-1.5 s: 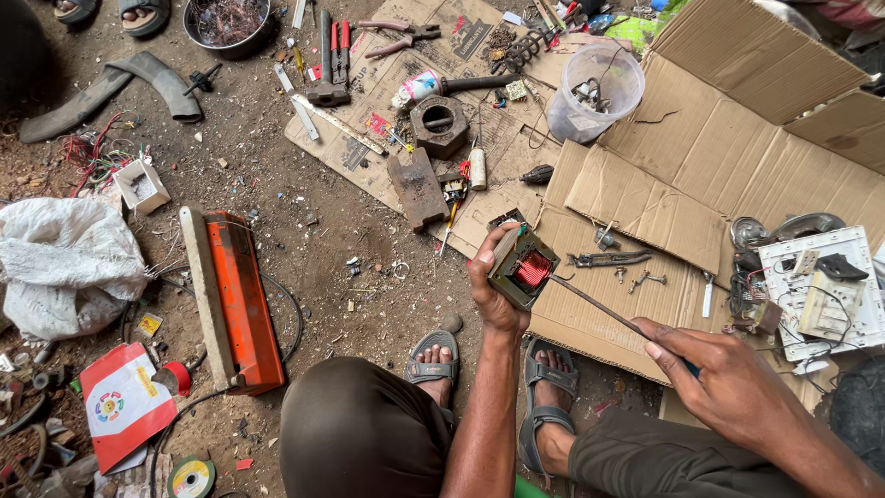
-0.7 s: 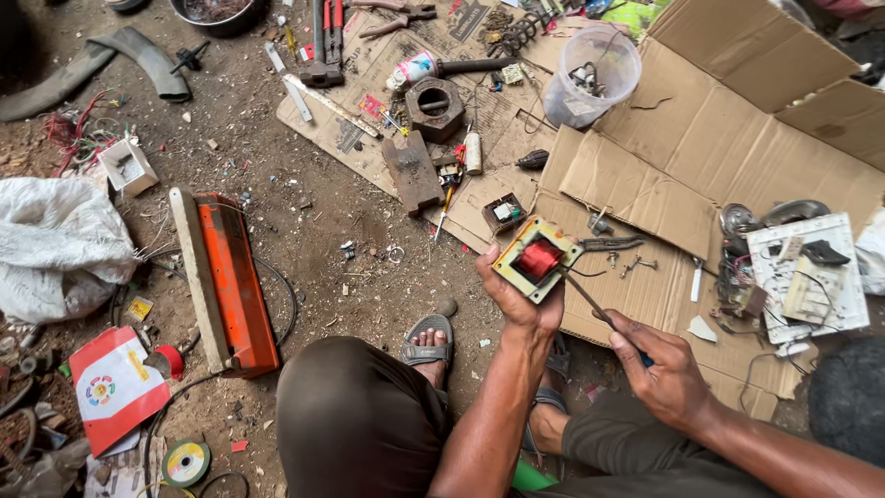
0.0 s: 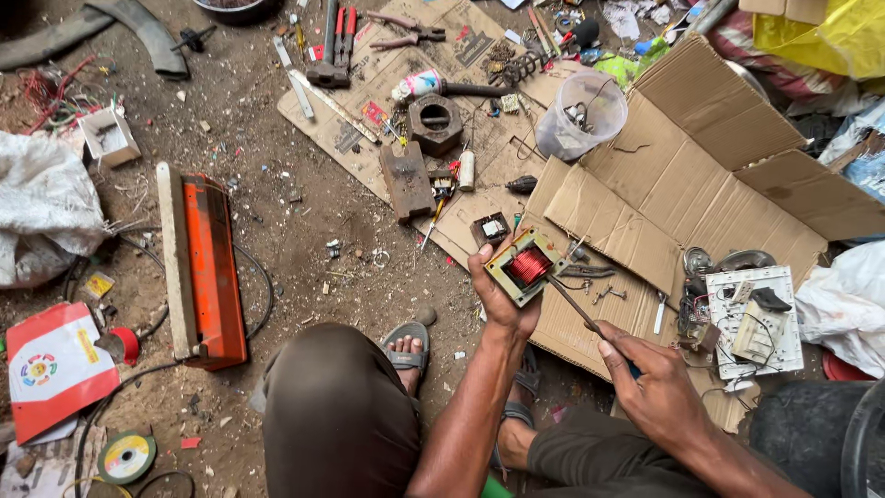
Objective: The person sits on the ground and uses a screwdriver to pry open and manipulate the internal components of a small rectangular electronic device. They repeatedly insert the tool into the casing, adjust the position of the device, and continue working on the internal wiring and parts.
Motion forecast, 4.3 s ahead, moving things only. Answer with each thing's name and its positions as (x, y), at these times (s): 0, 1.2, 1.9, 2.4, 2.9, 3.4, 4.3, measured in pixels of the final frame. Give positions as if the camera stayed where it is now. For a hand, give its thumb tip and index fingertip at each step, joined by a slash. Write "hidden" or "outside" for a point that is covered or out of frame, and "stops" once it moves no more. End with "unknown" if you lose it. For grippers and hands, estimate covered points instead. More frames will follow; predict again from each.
long screwdriver with blue handle: (593, 325) (588, 319) (595, 304) (736, 278) (719, 277) (725, 279) (691, 285)
small transformer with red coil: (527, 267) (518, 268) (492, 266) (428, 213) (437, 173) (427, 181) (425, 180)
left hand: (479, 248)/(528, 225) (473, 257)/(515, 231) (451, 254)/(466, 251) (453, 210)/(417, 208) (445, 193)/(421, 132) (436, 209)/(397, 152) (501, 244)/(474, 221)
right hand: (604, 351)/(602, 325) (596, 341)/(592, 319) (614, 320)/(610, 318) (723, 317)/(706, 306) (708, 345)/(698, 342) (707, 339)/(698, 339) (701, 313)/(687, 309)

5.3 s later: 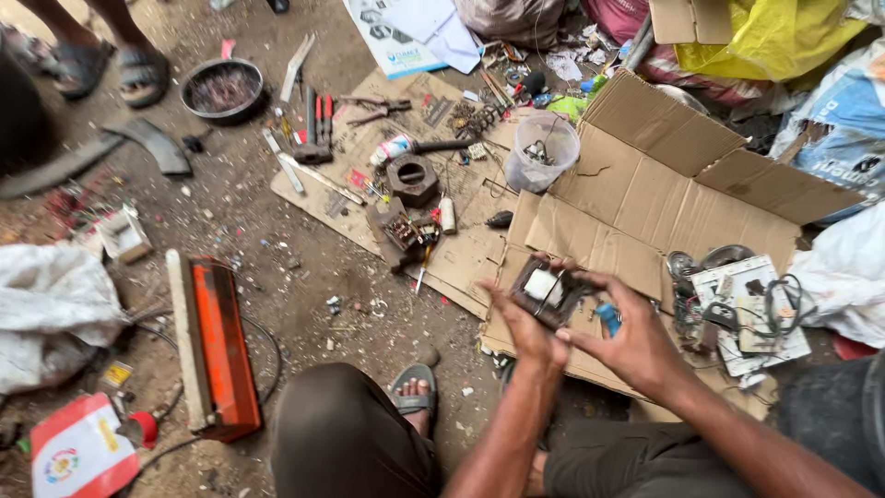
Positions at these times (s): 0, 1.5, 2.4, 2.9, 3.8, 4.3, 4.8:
long screwdriver with blue handle: (597, 297) (599, 341) (601, 344) (607, 354) (594, 345) (593, 345) (618, 342)
brown transformer with white label: (548, 290) (514, 279) (515, 279) (521, 279) stops
left hand: (482, 281)/(544, 258) (464, 251)/(516, 247) (456, 255)/(519, 246) (497, 258)/(524, 252) (489, 264)/(530, 257) (492, 264)/(525, 258) (496, 258)/(529, 253)
right hand: (569, 327)/(585, 273) (637, 389)/(612, 342) (630, 382)/(613, 343) (641, 393)/(624, 359) (617, 380)/(604, 347) (619, 376)/(605, 343) (645, 374)/(632, 340)

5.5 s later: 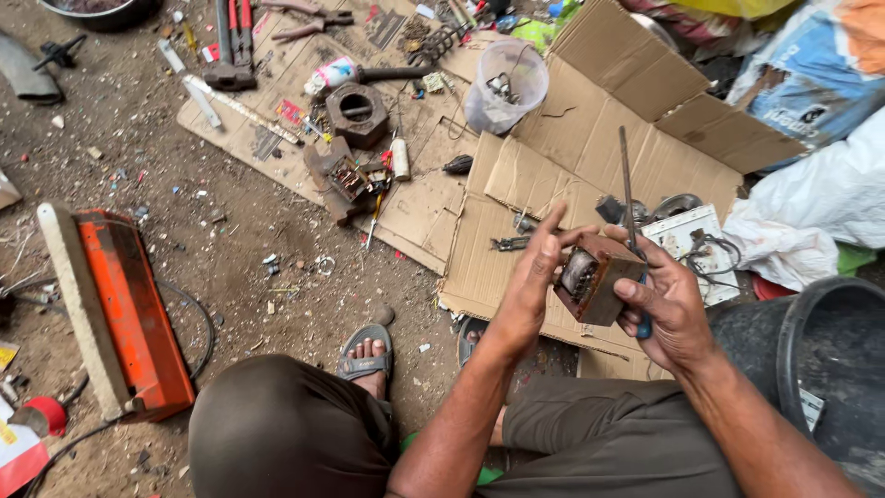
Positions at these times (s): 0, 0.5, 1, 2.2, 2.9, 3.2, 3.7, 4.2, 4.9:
long screwdriver with blue handle: (632, 235) (617, 247) (595, 324) (579, 345) (586, 344) (590, 346) (598, 347) (586, 339) (567, 320)
brown transformer with white label: (597, 278) (564, 285) (498, 266) (474, 269) (474, 271) (479, 275) (487, 280) (486, 267) (474, 255)
left hand: (551, 244)/(564, 209) (491, 269)/(578, 229) (444, 236)/(494, 222) (444, 249)/(474, 227) (447, 253)/(476, 231) (471, 260)/(488, 239) (499, 270)/(510, 252) (466, 250)/(485, 225) (431, 235)/(469, 211)
right hand: (619, 284)/(612, 234) (603, 307)/(597, 259) (613, 361)/(617, 319) (614, 381)/(597, 346) (622, 380)/(605, 350) (625, 381)/(609, 353) (634, 379)/(613, 356) (610, 362)/(601, 340) (594, 354)/(585, 324)

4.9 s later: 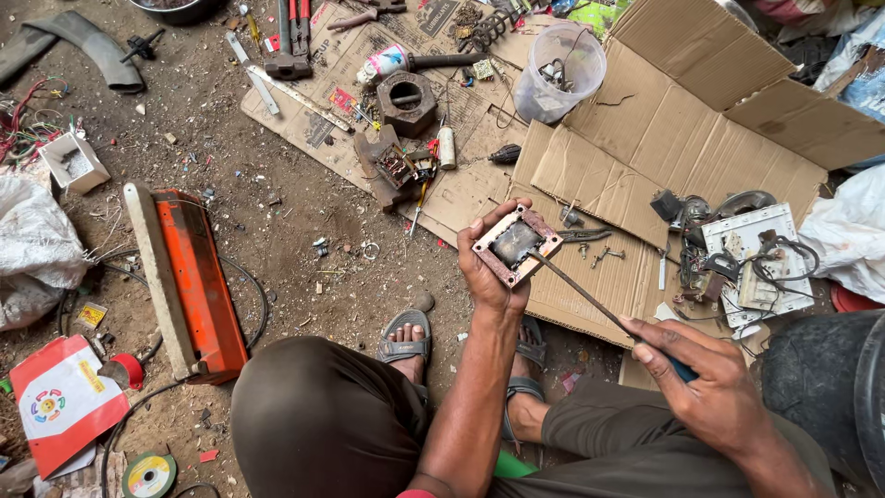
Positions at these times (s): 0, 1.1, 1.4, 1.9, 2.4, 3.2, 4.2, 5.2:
long screwdriver with blue handle: (613, 317) (630, 328) (625, 332) (617, 333) (631, 330) (633, 324) (639, 331) (647, 338)
brown transformer with white label: (517, 245) (520, 253) (521, 258) (522, 259) (523, 264) (525, 263) (530, 271) (539, 277)
left hand: (474, 223)/(514, 200) (475, 225)/(519, 211) (480, 231)/(523, 215) (495, 235)/(524, 219) (487, 226)/(532, 223) (491, 223)/(536, 221) (500, 225)/(547, 235) (516, 228)/(557, 247)
right hand: (640, 353)/(632, 322) (660, 360)/(646, 326) (657, 367)/(642, 331) (642, 368)/(630, 332) (667, 363)/(649, 334) (670, 367)/(647, 332) (676, 368)/(658, 338) (683, 370)/(671, 343)

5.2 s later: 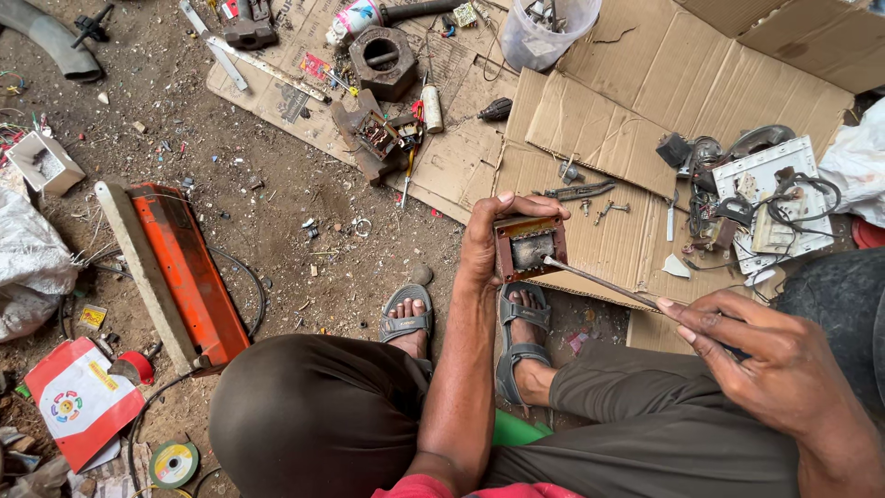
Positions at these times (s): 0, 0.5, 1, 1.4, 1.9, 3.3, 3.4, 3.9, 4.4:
long screwdriver with blue handle: (650, 304) (649, 294) (638, 296) (650, 303) (675, 269) (617, 187) (618, 187) (630, 292) (627, 296)
brown transformer with white label: (531, 248) (539, 249) (529, 245) (529, 253) (560, 276) (586, 250) (583, 244) (527, 216) (506, 215)
left hand: (503, 196)/(549, 213) (503, 191)/(561, 214) (499, 210)/(544, 205) (526, 225)/(548, 213) (568, 252)/(582, 248) (549, 203)/(615, 179) (549, 202)/(610, 174) (491, 201)/(526, 163) (477, 208)/(510, 162)
right hand: (689, 336)/(676, 309) (685, 327)/(665, 297) (683, 333)/(658, 296) (690, 339)/(667, 304) (732, 282)/(696, 272) (621, 249)/(614, 200) (619, 256)/(629, 191) (643, 322)/(645, 279) (656, 339)/(645, 294)

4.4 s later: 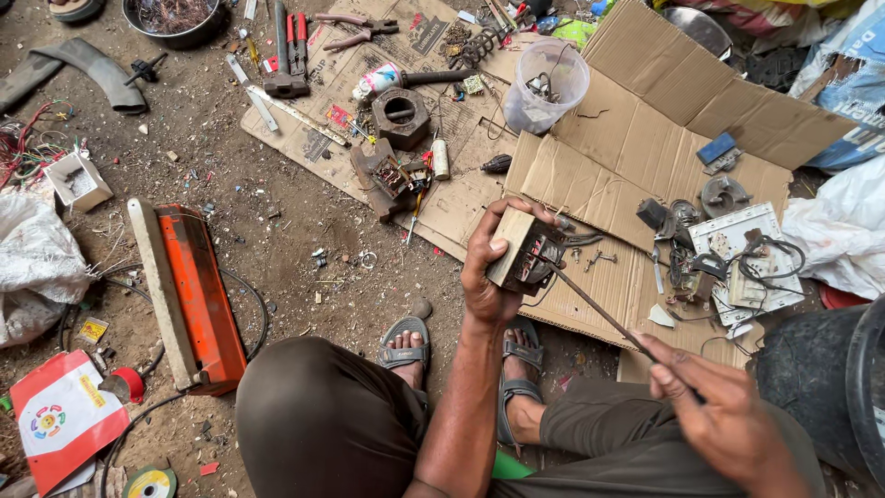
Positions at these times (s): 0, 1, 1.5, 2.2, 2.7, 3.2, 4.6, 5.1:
long screwdriver with blue handle: (628, 335) (599, 327) (595, 324) (637, 327) (646, 339) (579, 321) (622, 320) (594, 322)
brown transformer with white label: (526, 252) (517, 243) (515, 241) (543, 256) (531, 260) (512, 245) (534, 258) (525, 258)
left hand: (501, 244)/(529, 208) (494, 246)/(502, 199) (491, 241)/(501, 199) (512, 251)/(528, 213) (501, 256)/(523, 217) (487, 249)/(490, 208) (503, 243)/(529, 217) (490, 247)/(518, 216)
right hand: (656, 375)/(645, 334) (613, 366)/(609, 330) (606, 362)/(601, 330) (650, 361)/(649, 324) (676, 375)/(662, 336) (590, 355)/(591, 326) (647, 359)/(629, 317) (604, 347)/(601, 314)

